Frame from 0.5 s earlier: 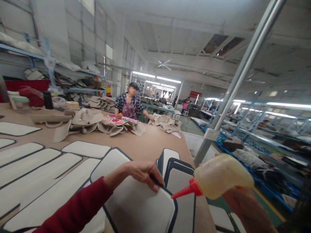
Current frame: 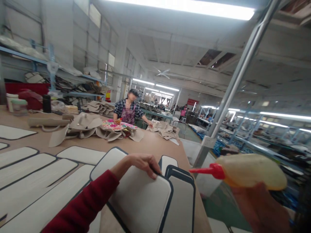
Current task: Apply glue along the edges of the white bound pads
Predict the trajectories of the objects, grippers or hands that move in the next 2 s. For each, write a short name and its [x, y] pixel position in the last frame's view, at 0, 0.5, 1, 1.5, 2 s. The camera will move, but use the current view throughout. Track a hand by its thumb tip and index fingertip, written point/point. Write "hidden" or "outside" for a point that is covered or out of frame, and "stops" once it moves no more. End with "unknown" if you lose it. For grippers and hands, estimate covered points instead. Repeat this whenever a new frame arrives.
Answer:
white pad with dark binding: [134, 194] [142, 194] [135, 210] [134, 213] [132, 213]
glue bottle with red nozzle: [229, 176] [243, 170] [217, 182] [212, 182] [210, 183]
left hand: [157, 181]/[161, 180] [166, 193]/[173, 193] [160, 216]/[170, 220] [159, 225]/[169, 230] [155, 227]/[168, 228]

